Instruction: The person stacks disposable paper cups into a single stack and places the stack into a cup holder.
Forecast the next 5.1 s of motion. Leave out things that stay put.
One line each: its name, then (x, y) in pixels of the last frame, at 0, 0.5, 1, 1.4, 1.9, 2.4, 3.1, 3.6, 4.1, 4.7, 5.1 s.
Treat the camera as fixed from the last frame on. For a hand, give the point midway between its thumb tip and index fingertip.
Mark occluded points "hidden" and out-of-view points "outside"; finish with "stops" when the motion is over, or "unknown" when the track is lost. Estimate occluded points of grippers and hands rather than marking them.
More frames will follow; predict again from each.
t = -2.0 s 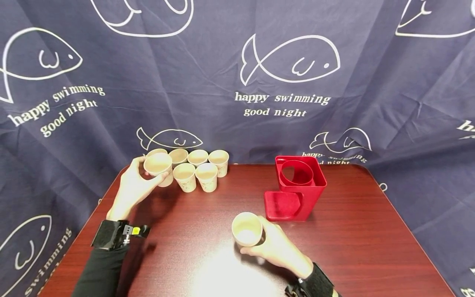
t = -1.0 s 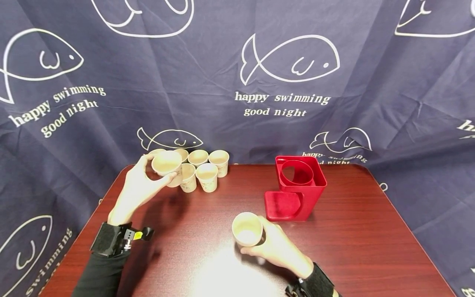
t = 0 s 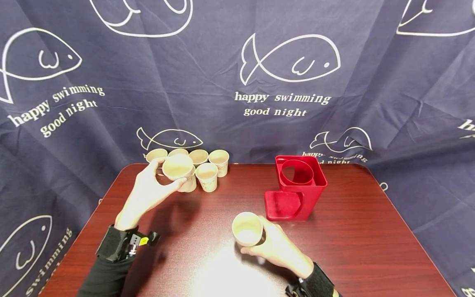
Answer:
paper cup: (179, 171) (184, 174) (192, 177) (198, 179) (207, 181) (216, 188) (226, 195) (232, 198) (233, 197) (239, 199) (246, 213)
left hand: (172, 172) (180, 174) (188, 177) (193, 180) (202, 186) (214, 191) (224, 199) (229, 202) (231, 201) (237, 204) (244, 217)

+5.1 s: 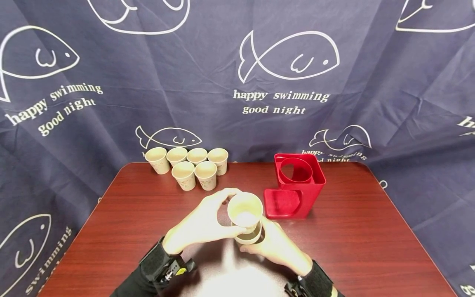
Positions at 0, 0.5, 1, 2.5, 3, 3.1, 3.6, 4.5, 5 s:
paper cup: (245, 211) (246, 218) (247, 224) stops

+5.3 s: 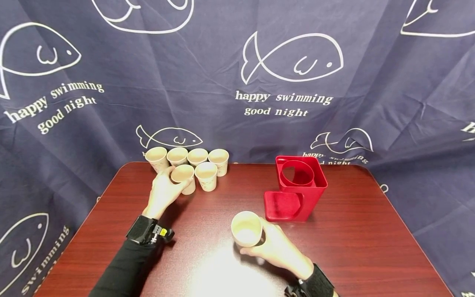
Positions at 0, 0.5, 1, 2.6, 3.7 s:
paper cup: (184, 178) (182, 181) (173, 180) (220, 187) (242, 205)
left hand: (178, 174) (179, 178) (170, 178) (221, 185) (242, 206)

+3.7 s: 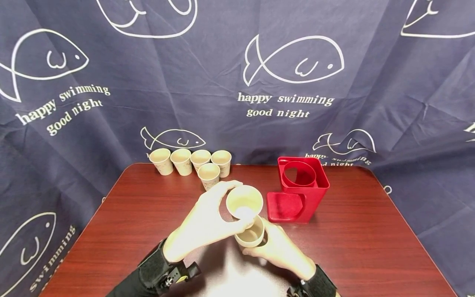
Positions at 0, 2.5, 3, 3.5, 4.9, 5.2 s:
paper cup: (244, 205) hidden (249, 228) stops

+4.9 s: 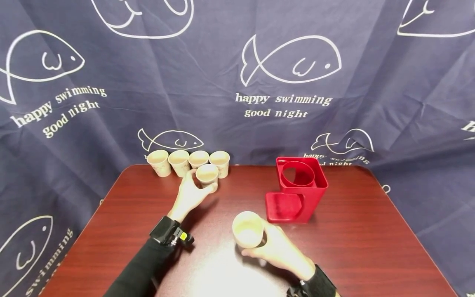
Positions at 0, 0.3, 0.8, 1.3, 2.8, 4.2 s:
paper cup: (208, 177) (208, 177) (209, 177) (210, 178) (224, 188) hidden
left hand: (203, 179) (203, 179) (203, 180) (206, 181) (222, 191) unknown

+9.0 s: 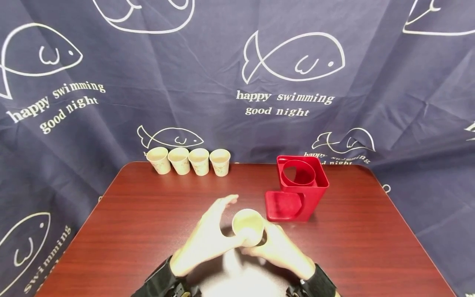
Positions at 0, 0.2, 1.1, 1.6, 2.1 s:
left hand: (237, 213) (230, 203) (173, 156) (150, 149) (152, 156)

